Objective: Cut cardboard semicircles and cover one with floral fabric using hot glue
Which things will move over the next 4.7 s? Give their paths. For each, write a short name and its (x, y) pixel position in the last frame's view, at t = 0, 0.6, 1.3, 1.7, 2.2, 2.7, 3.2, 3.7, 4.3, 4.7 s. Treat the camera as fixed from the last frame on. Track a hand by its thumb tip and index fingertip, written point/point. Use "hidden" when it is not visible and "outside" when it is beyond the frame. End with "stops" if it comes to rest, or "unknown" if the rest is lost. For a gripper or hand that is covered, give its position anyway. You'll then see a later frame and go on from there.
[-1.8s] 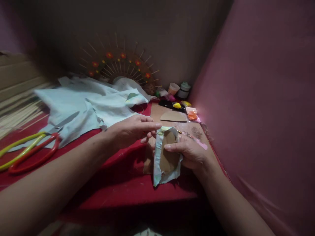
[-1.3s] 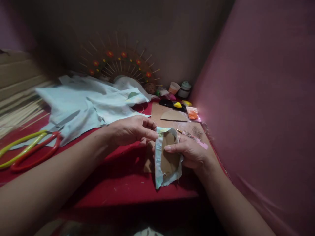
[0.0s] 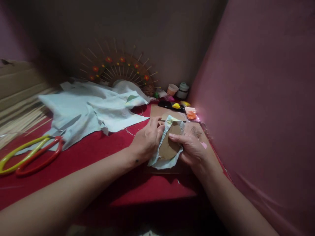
cardboard semicircle with floral fabric: (168, 144) (171, 139) (169, 147) (166, 136) (181, 123) (192, 119) (237, 107) (218, 110) (186, 105) (185, 111)
pink hot glue gun: (202, 144) (202, 144) (202, 144) hidden hidden hidden (197, 145) (167, 125) (133, 101) (141, 118)
left hand: (162, 125)/(161, 119) (166, 125)/(158, 109) (167, 132)/(164, 137) (160, 125)/(159, 126) (163, 116)/(163, 119) (172, 141)/(170, 135) (199, 162)/(193, 149) (167, 126)/(161, 119) (146, 123)/(143, 125) (148, 131)/(148, 130)
right hand: (167, 136)/(165, 126) (171, 132)/(170, 124) (166, 141)/(162, 132) (183, 119)/(167, 123) (160, 148)/(162, 133) (183, 121)/(181, 110) (223, 108)/(237, 91) (211, 110)/(211, 99) (180, 110)/(183, 101) (178, 115)/(180, 107)

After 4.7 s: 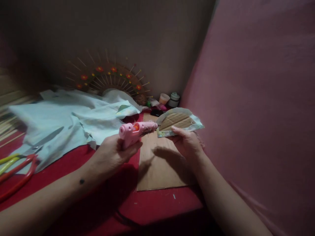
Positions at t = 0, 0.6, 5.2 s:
cardboard semicircle with floral fabric: (179, 122) (177, 123) (164, 136)
pink hot glue gun: (135, 132) (138, 136) (143, 139)
left hand: (143, 144)/(142, 143) (146, 144)/(155, 131) (153, 146)/(158, 130)
right hand: (172, 126)/(173, 118) (171, 128)/(172, 121) (157, 143)/(156, 129)

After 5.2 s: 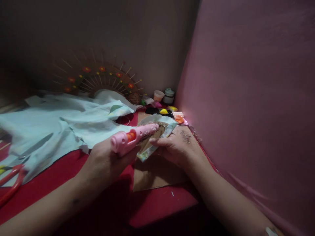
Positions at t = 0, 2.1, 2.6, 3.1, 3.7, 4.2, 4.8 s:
cardboard semicircle with floral fabric: (157, 134) (158, 134) (235, 93) (181, 117) (167, 124) stops
pink hot glue gun: (132, 139) (133, 139) (175, 141) (195, 149) stops
left hand: (145, 145)/(150, 127) (145, 146)/(149, 128) (167, 152)/(165, 141) unknown
right hand: (149, 142)/(148, 127) (152, 139)/(151, 128) (214, 101)/(227, 97) (178, 120)/(180, 109) (161, 128)/(163, 117) (161, 130)/(162, 120) (163, 128)/(166, 116)

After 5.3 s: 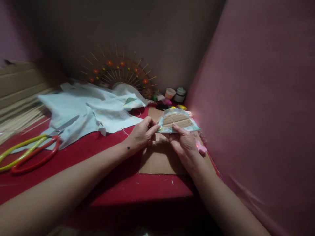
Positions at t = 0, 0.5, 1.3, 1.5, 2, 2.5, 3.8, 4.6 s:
cardboard semicircle with floral fabric: (177, 121) (178, 122) (169, 127) (170, 127) (170, 127) (171, 126) (168, 131) (167, 130)
left hand: (160, 126)/(156, 128) (160, 129)/(157, 127) (153, 122)/(155, 124) (156, 126)/(156, 128) (158, 129)/(160, 126) (159, 125)/(154, 128) (155, 127)/(156, 130) (158, 124)/(153, 131)
right hand: (171, 124)/(175, 114) (171, 124)/(175, 116) (162, 130)/(164, 121) (162, 131)/(163, 123) (164, 131)/(165, 121) (165, 129)/(166, 118) (159, 135)/(160, 128) (161, 134)/(160, 122)

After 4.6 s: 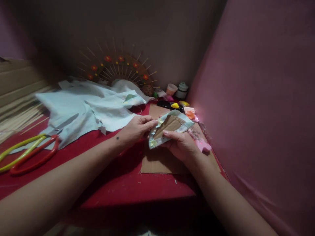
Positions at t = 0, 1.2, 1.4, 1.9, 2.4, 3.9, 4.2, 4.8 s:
cardboard semicircle with floral fabric: (169, 127) (167, 131) (164, 132) (165, 133) (164, 132) (163, 136) (161, 137) (159, 142)
left hand: (160, 121)/(154, 128) (161, 119)/(155, 122) (157, 119)/(155, 122) (157, 129)/(159, 130) (154, 121)/(154, 117) (161, 124)/(157, 131) (160, 127)/(155, 132) (159, 117)/(156, 120)
right hand: (162, 131)/(161, 119) (166, 123)/(163, 121) (161, 126)/(159, 125) (161, 126)/(160, 122) (162, 125)/(161, 123) (160, 128)/(158, 125) (161, 127)/(156, 125) (159, 128)/(158, 132)

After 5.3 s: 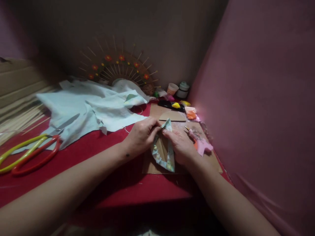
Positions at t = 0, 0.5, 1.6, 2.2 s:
left hand: (160, 127)/(160, 131) (159, 134)/(164, 134) (166, 133)/(161, 134) (165, 126)/(161, 124)
right hand: (159, 131)/(160, 134) (164, 124)/(160, 129) (162, 127)/(157, 130) (157, 135)/(158, 141)

